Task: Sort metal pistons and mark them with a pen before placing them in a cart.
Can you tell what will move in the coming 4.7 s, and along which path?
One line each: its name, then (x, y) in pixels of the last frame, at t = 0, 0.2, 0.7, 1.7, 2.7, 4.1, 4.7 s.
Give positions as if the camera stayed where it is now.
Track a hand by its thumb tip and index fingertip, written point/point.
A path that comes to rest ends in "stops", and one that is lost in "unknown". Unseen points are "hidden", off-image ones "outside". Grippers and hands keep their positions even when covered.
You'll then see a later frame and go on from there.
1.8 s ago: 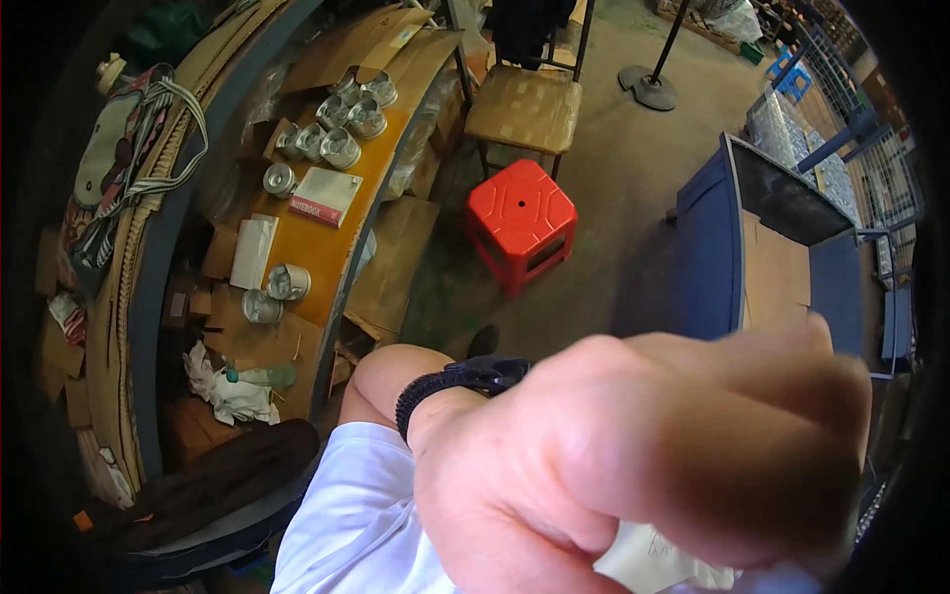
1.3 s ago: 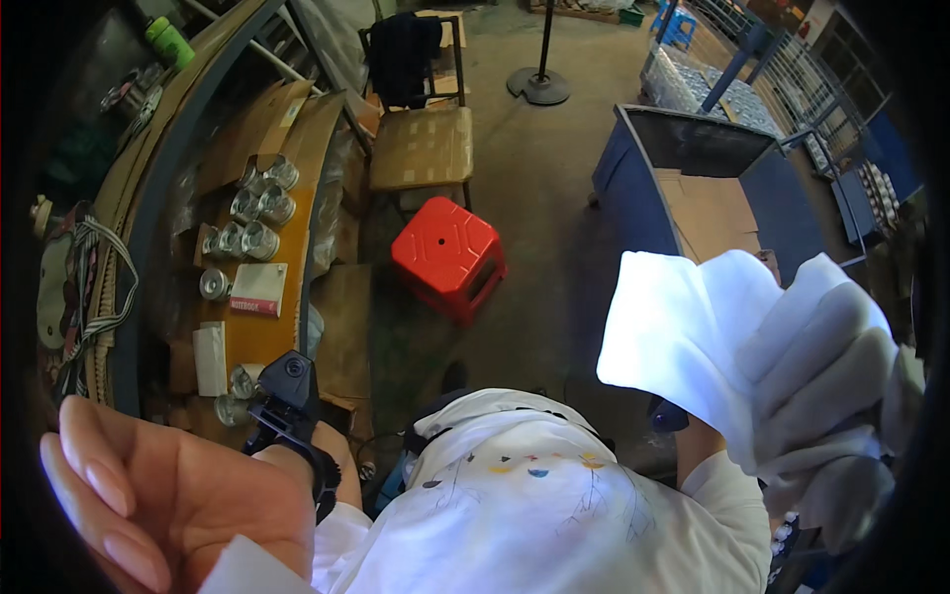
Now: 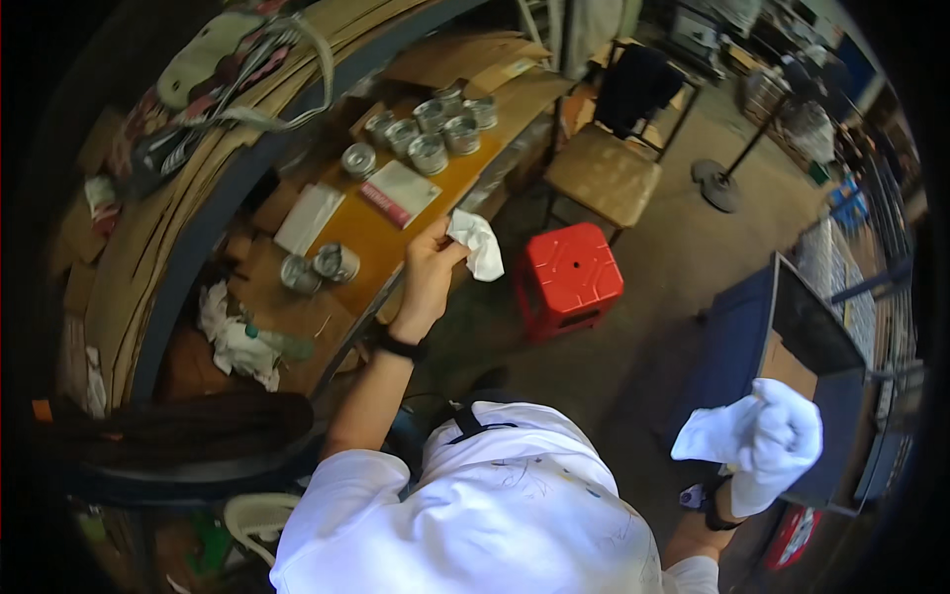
white tissue: (477, 242) (413, 267) (352, 238) (311, 202) hidden hidden hidden
white work glove: (717, 432) (678, 426) (647, 377) (637, 377) (642, 349) (691, 565) (761, 543)
left hand: (448, 245)/(457, 227) (402, 260)/(413, 254) (355, 237)/(359, 236) (321, 197)/(319, 202) (617, 309)/(631, 324) (688, 544)/(678, 547) (762, 529)/(760, 534)
right hand: (765, 425)/(775, 387) (711, 373)/(708, 365) (683, 316)/(681, 315) (672, 326)/(670, 326) (701, 368)/(676, 348) (677, 562)/(687, 559) (750, 534)/(756, 531)

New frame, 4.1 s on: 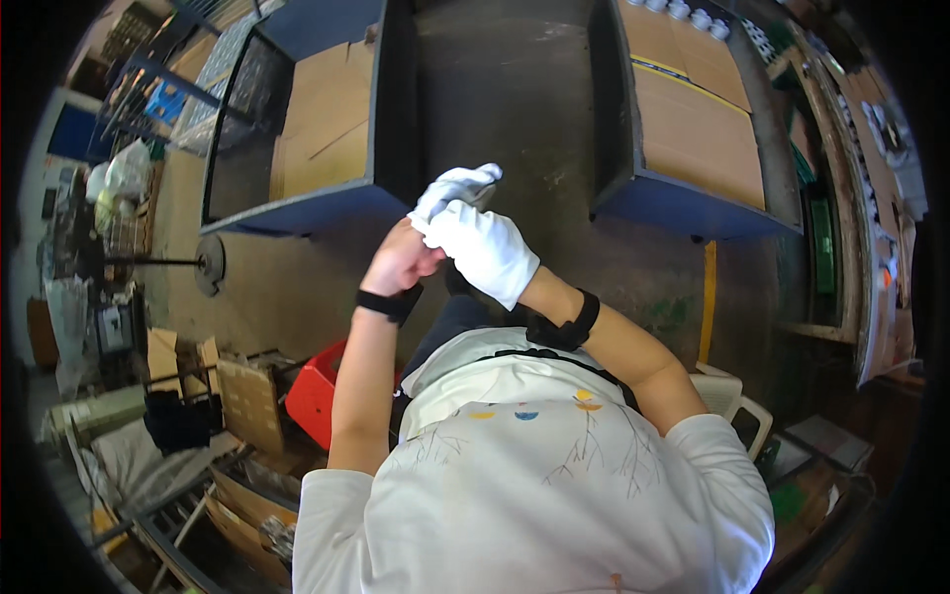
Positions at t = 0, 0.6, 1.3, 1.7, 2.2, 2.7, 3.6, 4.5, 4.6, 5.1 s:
white work glove: (453, 190) (380, 104) (394, 54) (395, 60) (398, 55) hidden hidden hidden hidden hidden
blue metal box cart lined with cardboard: (315, 126) (315, 126) (315, 126) (315, 126) (315, 126) (315, 126) (315, 126) outside outside outside
left hand: (435, 211)/(446, 219) (361, 125)/(377, 110) (381, 43)/(404, 35) (403, 43)/(423, 47) (420, 52)/(427, 44) (414, 5)/(420, 7) outside outside outside outside
right hand: (443, 239)/(435, 225) (367, 150)/(360, 143) (365, 100)/(372, 96) (364, 97)/(369, 93) (386, 76)/(390, 77) outside outside outside outside outside

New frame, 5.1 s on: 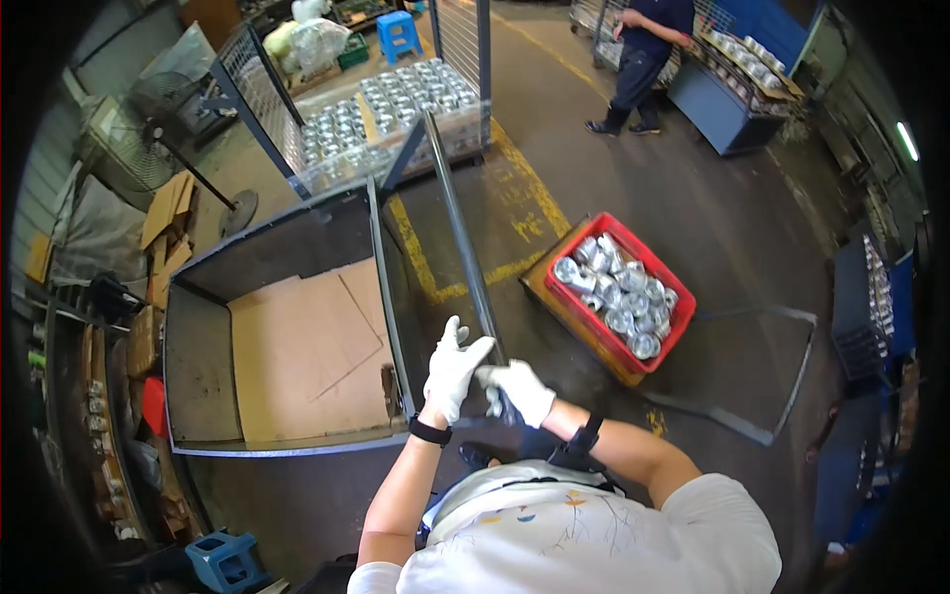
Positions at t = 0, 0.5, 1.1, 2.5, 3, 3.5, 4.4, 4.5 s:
blue metal box cart lined with cardboard: (297, 342) (369, 310) (442, 307) (396, 303) (375, 260) (364, 233) (389, 212) (390, 215)
left hand: (490, 344)/(453, 318) (482, 334)/(466, 327) (474, 321)/(465, 312) (379, 309)/(374, 309) (351, 266)/(344, 267) (333, 238)/(334, 251) (381, 199)/(362, 198) (388, 202)/(368, 200)
right hand: (485, 373)/(482, 384) (528, 378)/(532, 390) (766, 410)/(782, 413) (766, 411)/(775, 415) (758, 404)/(765, 413) (750, 415)/(754, 425) (712, 444)/(713, 454) (709, 446)/(711, 456)

